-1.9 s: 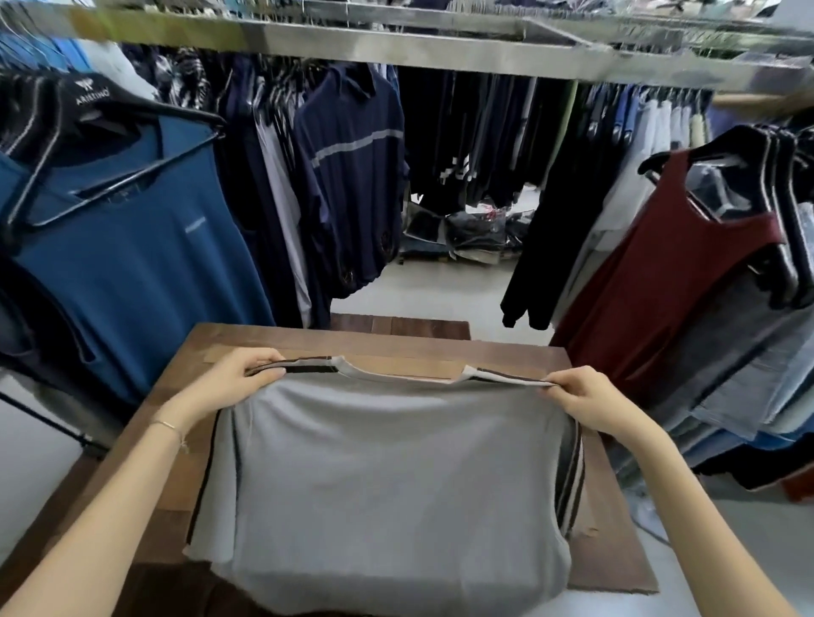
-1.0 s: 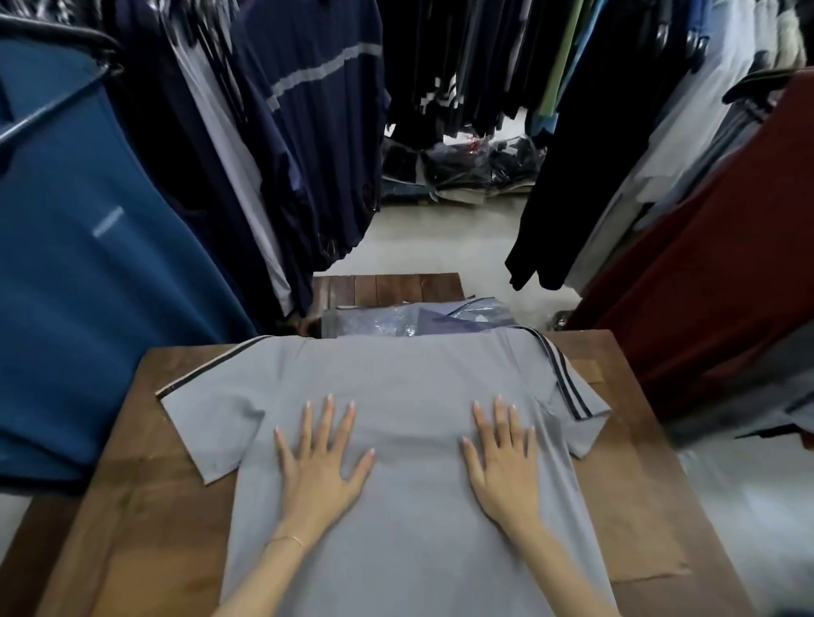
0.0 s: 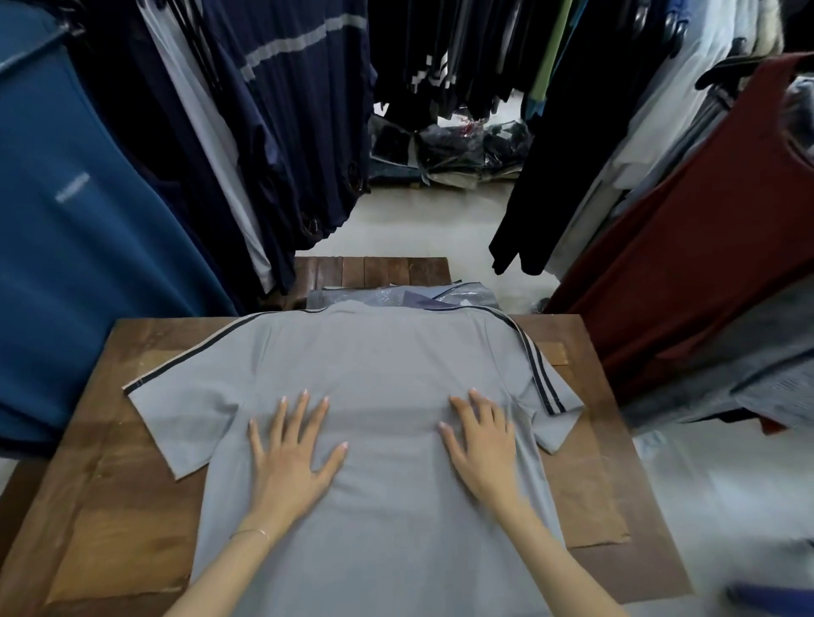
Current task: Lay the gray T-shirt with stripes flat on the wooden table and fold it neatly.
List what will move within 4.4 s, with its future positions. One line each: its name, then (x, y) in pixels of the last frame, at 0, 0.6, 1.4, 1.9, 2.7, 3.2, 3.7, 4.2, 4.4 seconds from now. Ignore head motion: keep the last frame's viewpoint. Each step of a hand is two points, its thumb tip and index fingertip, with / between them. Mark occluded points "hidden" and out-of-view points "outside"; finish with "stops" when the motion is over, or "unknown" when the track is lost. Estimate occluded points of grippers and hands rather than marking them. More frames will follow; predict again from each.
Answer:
gray T-shirt with black stripes: (379, 445) (380, 434) (389, 446) (390, 463) (381, 494) (386, 481) (414, 433) (416, 414) (420, 418)
left hand: (341, 441)/(322, 408) (338, 420)/(315, 389) (292, 398)/(259, 365) (324, 497)/(310, 456) (210, 600)/(210, 537) (165, 473)/(145, 463) (247, 405)/(243, 392) (330, 440)/(313, 424) (324, 432)/(308, 411)
right hand: (447, 421)/(457, 402) (552, 367)/(554, 347) (488, 384)/(496, 352) (457, 471)/(458, 432) (513, 569)/(526, 505) (403, 468)/(404, 446) (284, 402)/(290, 377) (308, 403)/(288, 368) (316, 395)/(299, 378)

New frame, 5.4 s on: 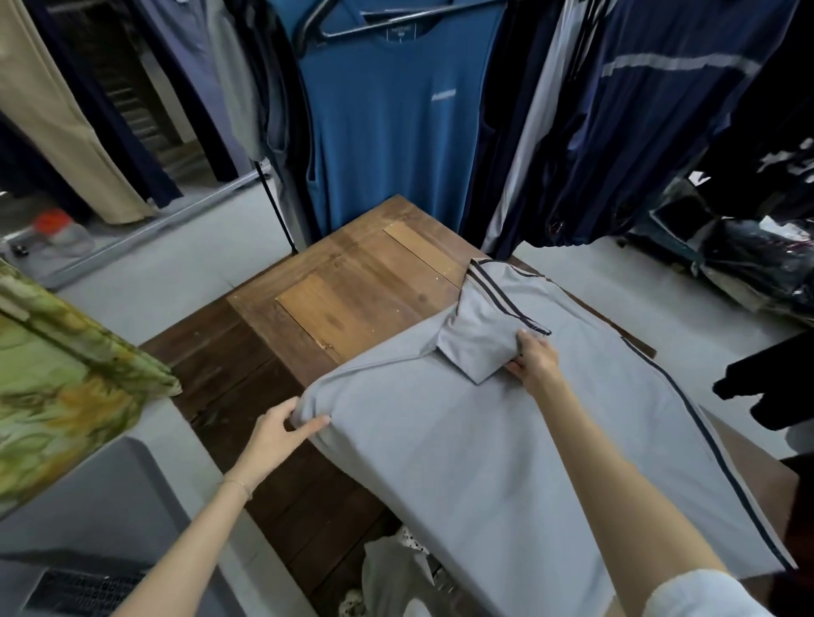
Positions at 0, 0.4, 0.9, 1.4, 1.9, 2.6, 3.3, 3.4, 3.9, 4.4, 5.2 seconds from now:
gray T-shirt with black stripes: (509, 426) (529, 450) (538, 456) (534, 457) (545, 445) (539, 424) (528, 435) (529, 431) (515, 445) (515, 451) (511, 450)
left hand: (330, 416)/(312, 426) (357, 475)/(350, 481) (362, 503)/(363, 516) (382, 485)/(379, 488) (455, 388)/(473, 365) (507, 280)/(510, 265) (530, 271)/(534, 259) (541, 274)/(554, 268) (506, 407)/(520, 387) (514, 384)/(528, 379) (532, 379)/(525, 366)
right hand: (519, 331)/(519, 336) (595, 345)/(582, 354) (560, 403)/(565, 410) (568, 406)/(565, 412) (572, 399)/(566, 411) (575, 401)/(573, 415) (609, 419)/(621, 418) (599, 430)/(613, 431) (481, 487)/(477, 486) (385, 482)/(392, 504) (428, 530)/(424, 538)

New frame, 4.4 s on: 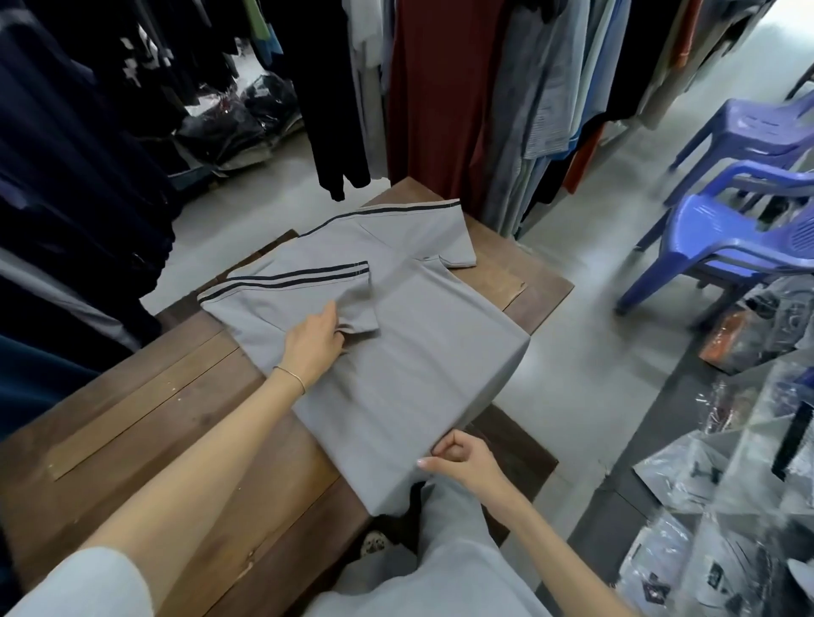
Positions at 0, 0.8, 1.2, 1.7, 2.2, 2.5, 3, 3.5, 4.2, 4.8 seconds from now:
gray T-shirt with black stripes: (388, 343) (386, 347) (375, 339) (366, 326) (373, 316) (372, 321) (369, 324) (371, 334) (376, 332) (386, 341)
left hand: (332, 331)/(328, 318) (332, 312)/(316, 317) (247, 316)/(252, 312) (234, 290)/(222, 289) (233, 287)/(221, 290) (227, 276)/(218, 276) (214, 268)/(201, 261) (282, 269)/(275, 291) (319, 289)/(315, 276) (387, 388)/(387, 374)
right hand: (417, 465)/(433, 459) (452, 424)/(458, 428) (409, 309)/(411, 314) (341, 273)/(353, 264) (352, 259)/(364, 252) (352, 261)/(364, 254) (354, 262)/(360, 255) (343, 294)/(348, 295) (375, 367)/(384, 357) (437, 447)/(450, 443)

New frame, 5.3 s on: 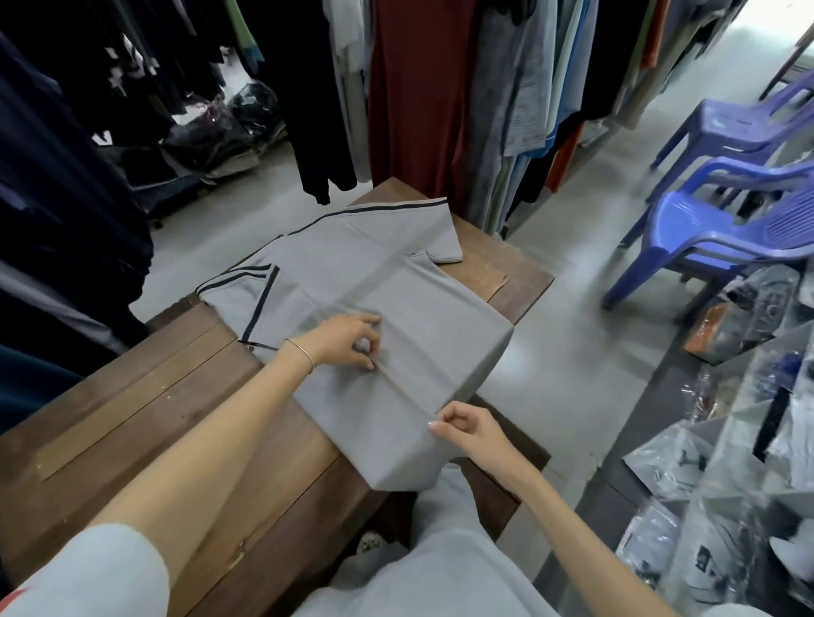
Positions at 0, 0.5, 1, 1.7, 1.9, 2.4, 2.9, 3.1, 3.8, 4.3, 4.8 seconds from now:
gray T-shirt with black stripes: (375, 331) (372, 336) (371, 327) (371, 314) (364, 315) (354, 307) (364, 304) (372, 314) (373, 323) (351, 345) (353, 364)
left hand: (369, 364)/(371, 354) (373, 356)/(380, 318) (379, 361)/(361, 319) (304, 272)/(274, 266) (297, 278)/(263, 273) (236, 282)/(210, 274) (326, 220)/(329, 209) (367, 222)/(377, 213) (367, 189)/(360, 200) (288, 204)/(290, 222) (226, 289)/(230, 283)
right hand: (427, 419)/(436, 431) (433, 455)/(437, 457) (485, 405)/(476, 397) (466, 310)/(460, 307) (424, 293)/(419, 287) (398, 282)/(400, 281) (418, 285)/(412, 276) (451, 290)/(447, 284) (486, 337)/(506, 339) (458, 396)/(470, 385) (445, 443)/(455, 437)

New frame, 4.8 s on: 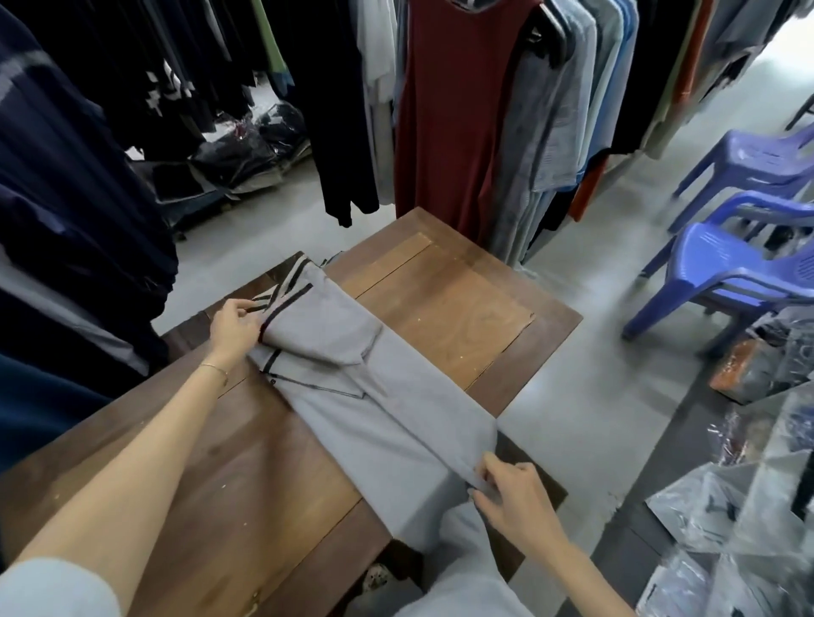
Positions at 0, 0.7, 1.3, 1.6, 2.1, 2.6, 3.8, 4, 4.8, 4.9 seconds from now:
gray T-shirt with black stripes: (375, 401) (376, 399) (375, 398) (378, 399) (371, 397) (349, 373) (347, 363) (346, 364) (355, 369) (355, 369)
left hand: (251, 318)/(255, 311) (342, 409)/(365, 402) (361, 418)/(378, 420) (358, 422)/(377, 421) (302, 360)/(301, 351) (304, 337)/(299, 343) (280, 325)/(269, 330) (279, 322)/(265, 329) (335, 326)/(311, 311) (335, 335)/(304, 318)
right hand: (468, 492)/(479, 487) (448, 524)/(464, 520) (477, 453)/(481, 449) (494, 469)/(502, 469) (461, 367)/(457, 381) (372, 270)/(365, 282) (306, 260)/(316, 254) (313, 260)/(332, 256) (313, 292)/(309, 286) (320, 294)/(309, 284)

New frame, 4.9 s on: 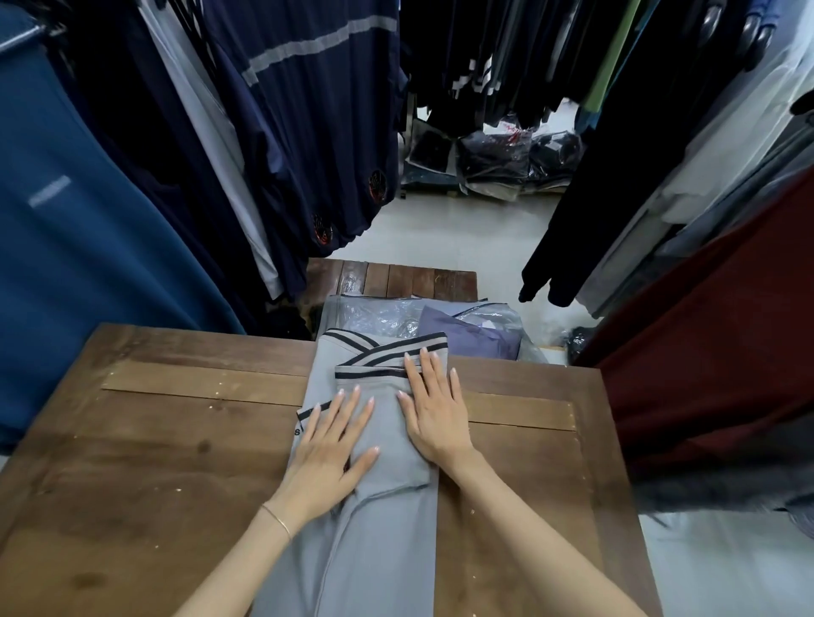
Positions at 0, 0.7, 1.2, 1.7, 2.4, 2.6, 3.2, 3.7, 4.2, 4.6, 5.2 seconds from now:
gray T-shirt with black stripes: (371, 486) (358, 531) (347, 547) (337, 598) (345, 580) outside outside outside outside stops
left hand: (376, 446)/(369, 398) (341, 501)/(341, 458) outside/(329, 563) outside outside outside outside outside outside outside outside
right hand: (403, 387)/(410, 361) (377, 486)/(392, 438) (360, 600)/(377, 540) outside outside outside outside outside outside outside outside

